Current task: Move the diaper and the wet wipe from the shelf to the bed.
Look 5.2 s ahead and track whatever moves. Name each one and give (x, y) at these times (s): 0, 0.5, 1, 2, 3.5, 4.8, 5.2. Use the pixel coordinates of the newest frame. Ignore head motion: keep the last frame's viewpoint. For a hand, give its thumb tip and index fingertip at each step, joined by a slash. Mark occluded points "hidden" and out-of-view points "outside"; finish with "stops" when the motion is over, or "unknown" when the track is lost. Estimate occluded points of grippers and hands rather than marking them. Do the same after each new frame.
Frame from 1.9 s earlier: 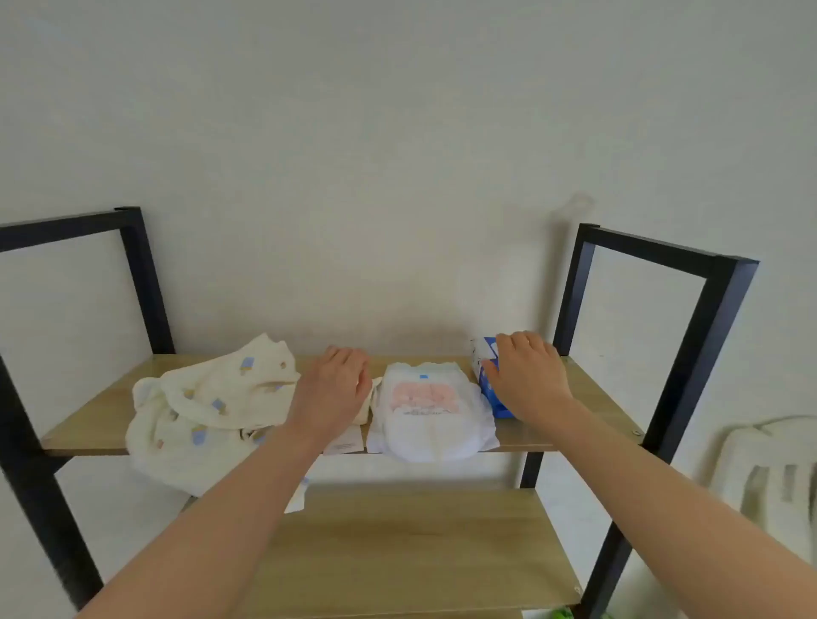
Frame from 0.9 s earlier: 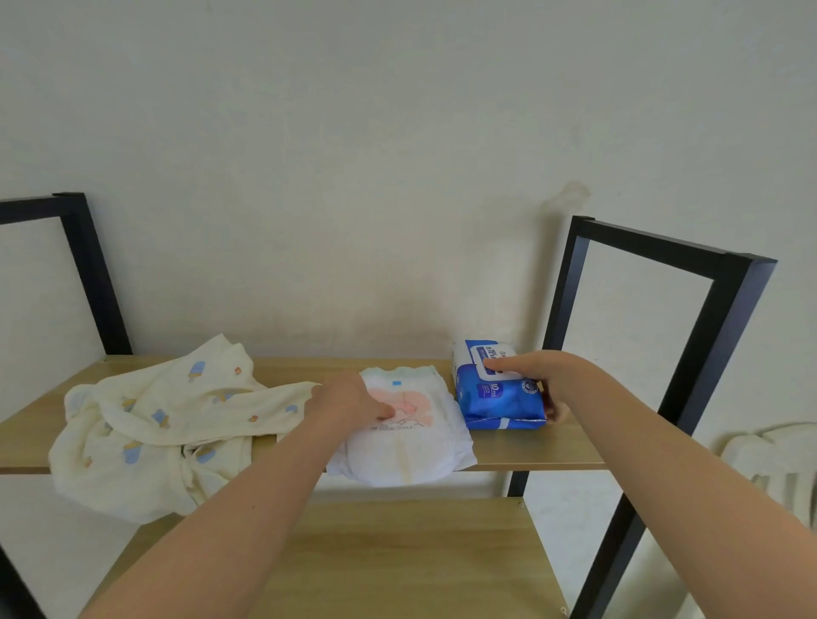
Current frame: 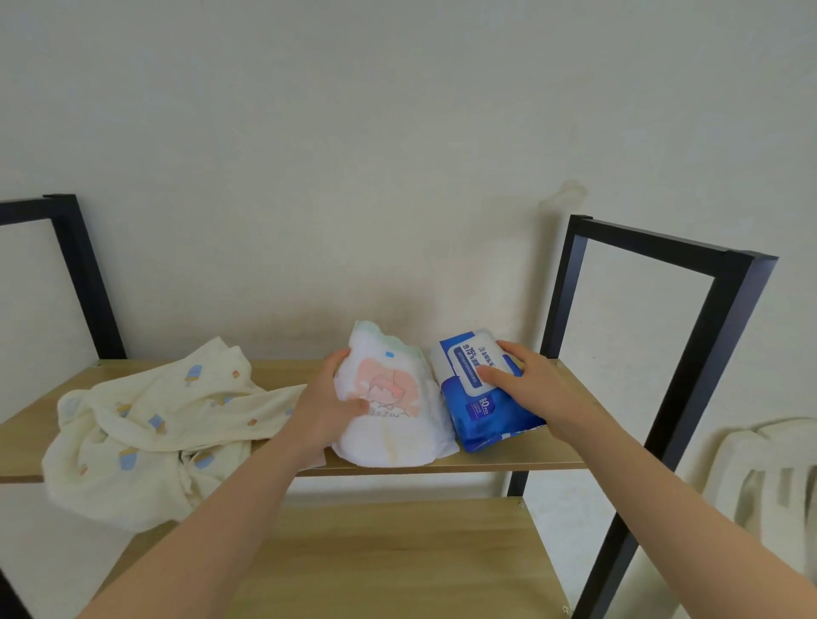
white diaper with pink print: (389, 398) (312, 480) outside hidden hidden hidden hidden
blue and white wet wipe pack: (484, 389) (413, 570) outside hidden hidden hidden hidden
left hand: (368, 403)/(351, 352) (285, 481)/(257, 423) outside unknown
right hand: (479, 365)/(493, 344) (474, 476)/(504, 424) outside outside unknown

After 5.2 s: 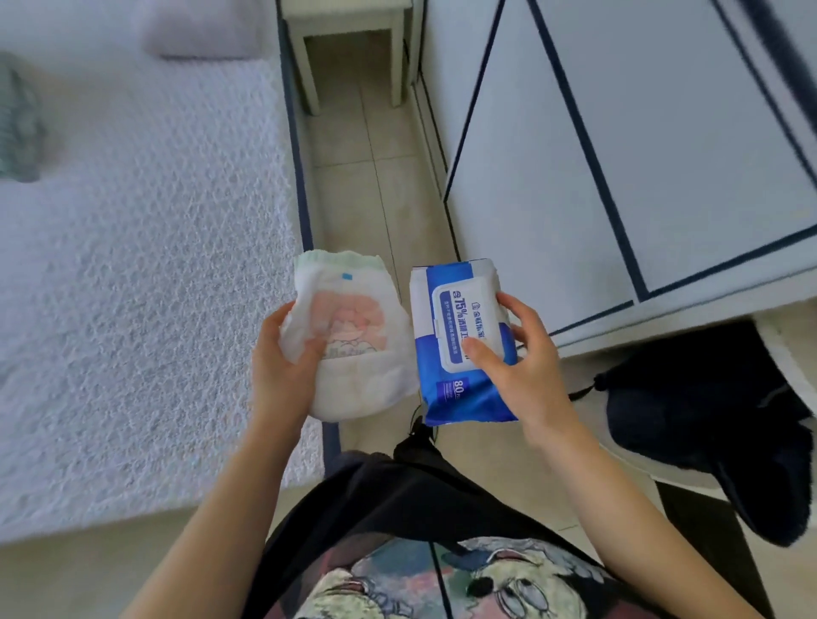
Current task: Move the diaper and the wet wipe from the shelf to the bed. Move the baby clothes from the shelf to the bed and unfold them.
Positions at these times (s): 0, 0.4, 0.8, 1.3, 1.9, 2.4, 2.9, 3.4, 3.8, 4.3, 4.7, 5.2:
white diaper with pink print: (350, 334) (312, 308) (223, 222) (130, 176) (126, 134) (177, 154) (199, 175) (222, 193) stops
blue and white wet wipe pack: (462, 341) (423, 261) (322, 169) (210, 93) (158, 28) (187, 77) (201, 128) (218, 135) (216, 132) (219, 130) (214, 127) (214, 136)
left hand: (319, 330)/(297, 303) (280, 314)/(249, 291) (195, 230)/(163, 213) (111, 191)/(74, 182) (125, 160)/(94, 176) (187, 175)/(176, 185) (211, 190)/(199, 202) (234, 210)/(225, 219) (231, 211)/(225, 220) (231, 206)/(226, 216) (234, 211)/(225, 227) (200, 202)/(195, 217)
right hand: (465, 341)/(492, 298) (424, 259)/(442, 218) (323, 172)/(339, 132) (216, 96)/(222, 60) (163, 36)/(149, 11) (184, 79)/(180, 63) (206, 131)/(183, 108) (224, 133)/(208, 127) (223, 131)/(206, 127) (228, 127)/(213, 123) (224, 124)/(205, 117) (201, 101)/(185, 102)

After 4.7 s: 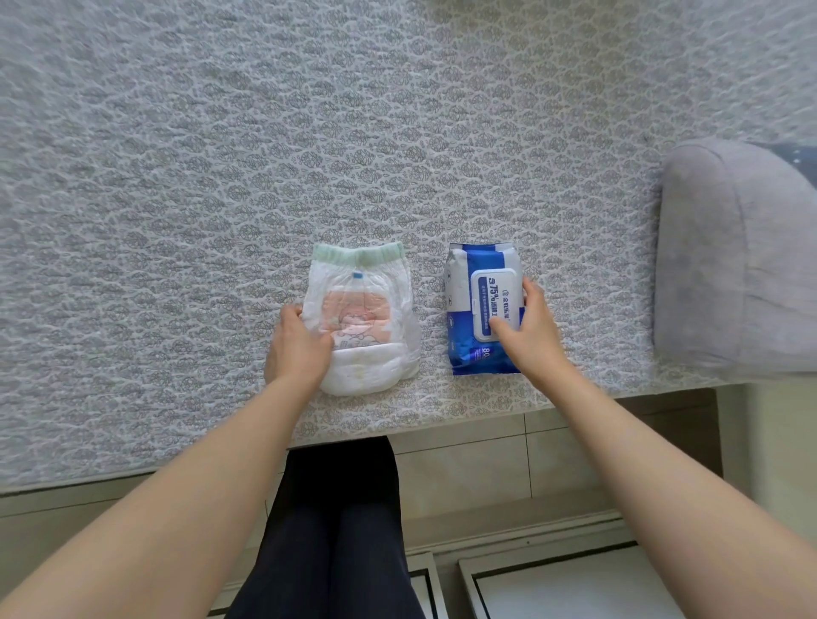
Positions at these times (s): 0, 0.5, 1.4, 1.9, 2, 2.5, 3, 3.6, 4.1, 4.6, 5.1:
blue and white wet wipe pack: (484, 308) (467, 305) (467, 305) (467, 305) (467, 305) hidden hidden hidden hidden hidden hidden
left hand: (324, 333)/(300, 313) (234, 342)/(216, 325) outside outside outside outside outside unknown
right hand: (492, 322)/(516, 280) (492, 331)/(502, 285) outside outside outside outside unknown

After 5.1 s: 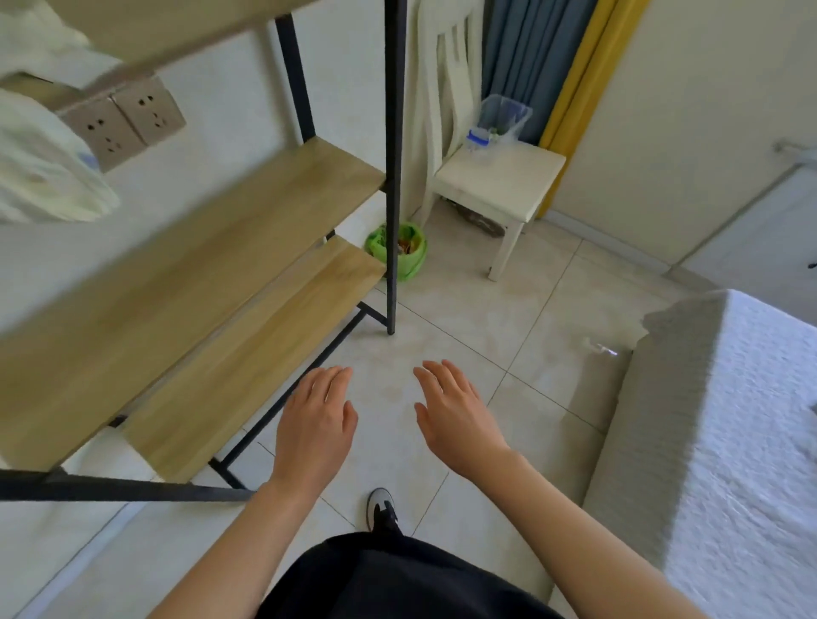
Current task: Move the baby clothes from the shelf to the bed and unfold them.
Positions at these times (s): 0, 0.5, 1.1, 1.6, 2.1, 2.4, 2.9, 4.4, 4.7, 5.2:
cream patterned baby romper: (45, 140) (45, 140) (45, 140) (45, 140) outside outside outside (297, 282) (281, 404) outside
left hand: (343, 407)/(343, 375) (266, 309)/(255, 288) (132, 249)/(94, 220) outside outside outside outside (262, 331)/(265, 320) (197, 475)/(199, 457) outside
right hand: (420, 403)/(422, 368) (348, 277)/(334, 249) (232, 203)/(191, 170) (53, 110)/outside outside outside outside (226, 238)/(228, 246) (237, 370)/(210, 359) outside

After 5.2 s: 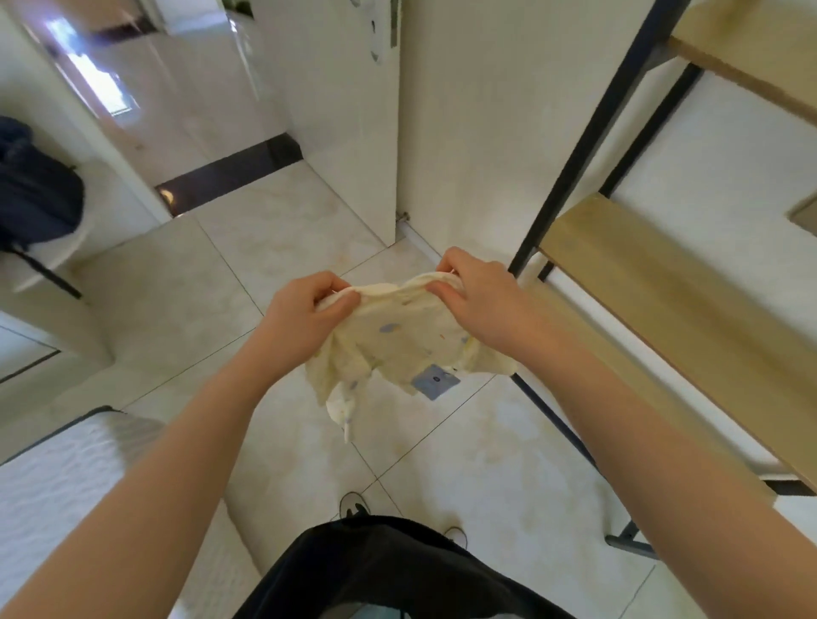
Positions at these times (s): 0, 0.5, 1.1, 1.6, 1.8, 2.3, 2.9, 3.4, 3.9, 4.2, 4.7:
cream patterned baby romper: (396, 338) (229, 327) (125, 249) (39, 235) (13, 261) outside outside outside outside outside outside
left hand: (356, 290)/(359, 299) (181, 343)/(184, 353) (66, 233)/(86, 227) outside/(4, 215) outside outside outside outside outside outside outside
right hand: (429, 276)/(440, 282) (263, 275)/(253, 277) (200, 259)/(195, 262) (68, 237)/(28, 228) (25, 258)/outside outside outside outside outside outside outside

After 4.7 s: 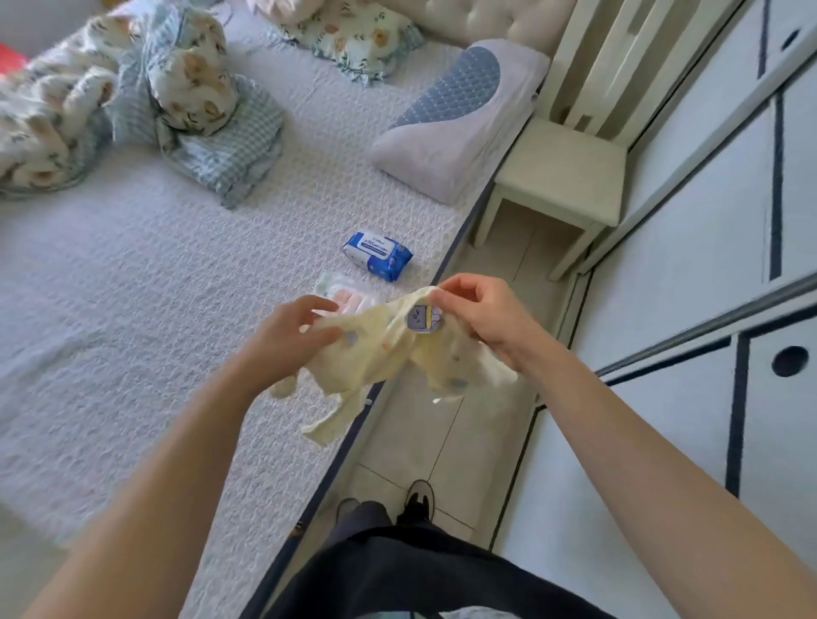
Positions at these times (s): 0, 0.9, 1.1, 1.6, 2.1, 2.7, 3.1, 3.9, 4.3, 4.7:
cream patterned baby romper: (389, 347) (259, 292) (246, 260) (222, 248) (221, 284) (183, 262) (150, 253) (132, 277) (160, 289) (197, 307)
left hand: (344, 328)/(342, 308) (264, 242)/(268, 242) (232, 216)/(239, 220) (154, 231)/(165, 242) (206, 333)/(191, 332) (155, 256)/(144, 269) (42, 198)/(49, 210) (23, 259)/outside (92, 359)/(82, 359) (95, 380)/(106, 380)
right hand: (428, 293)/(430, 297) (298, 227)/(301, 222) (277, 229)/(281, 242) (247, 230)/(275, 231) (195, 220)/(192, 227) (166, 188)/(134, 200) (191, 205)/(192, 207) (165, 198)/(160, 183) (195, 207)/(200, 205) (187, 216)/(202, 224)

